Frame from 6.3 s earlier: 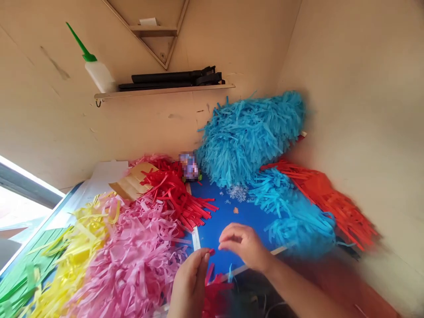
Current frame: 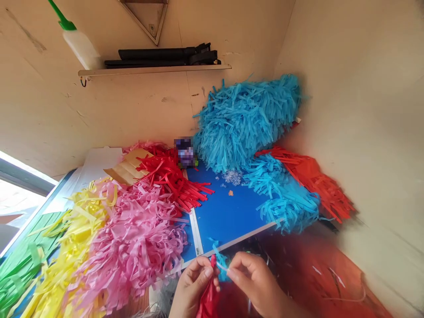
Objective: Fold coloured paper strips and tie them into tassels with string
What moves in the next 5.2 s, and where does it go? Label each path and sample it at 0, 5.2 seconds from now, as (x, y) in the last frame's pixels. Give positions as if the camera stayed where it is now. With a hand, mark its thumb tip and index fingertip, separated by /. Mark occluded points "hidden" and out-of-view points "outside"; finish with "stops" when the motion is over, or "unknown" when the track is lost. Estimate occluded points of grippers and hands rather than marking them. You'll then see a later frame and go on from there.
left hand: (213, 268)/(211, 271) (197, 245)/(196, 254)
right hand: (226, 268)/(232, 281) (234, 228)/(227, 233)

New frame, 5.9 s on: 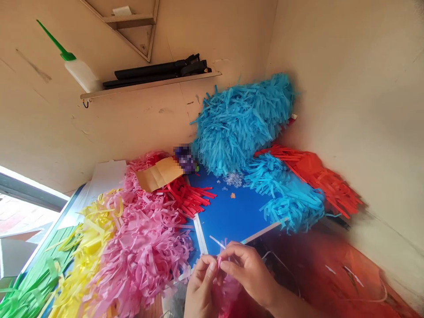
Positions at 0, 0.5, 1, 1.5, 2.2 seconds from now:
pink paper tassel: (227, 283) (222, 279) (230, 291) (228, 288) (228, 286)
left hand: (216, 261)/(215, 270) (223, 271)/(222, 271) (223, 276)/(222, 280) (218, 266)/(217, 269) (219, 266)/(215, 270)
right hand: (219, 262)/(217, 264) (224, 261)/(221, 267) (228, 267)/(227, 274) (234, 264)/(225, 249) (232, 269)/(234, 280)

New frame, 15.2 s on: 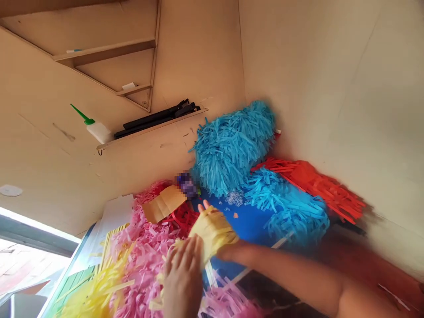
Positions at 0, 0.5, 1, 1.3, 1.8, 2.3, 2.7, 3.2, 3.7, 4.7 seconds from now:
yellow fringed paper sheet: (211, 233) (238, 247) (229, 247) (229, 247) (230, 248) (233, 242) (230, 242) (226, 243) (226, 243) (229, 240)
left hand: (191, 262)/(202, 238) (234, 261)/(237, 242) (220, 260)/(224, 262) (219, 251)/(221, 263) (217, 247)/(217, 259) (223, 250)/(227, 254) (226, 260)/(228, 257) (216, 251)/(222, 256) (214, 246)/(214, 258) (218, 248)/(220, 248)

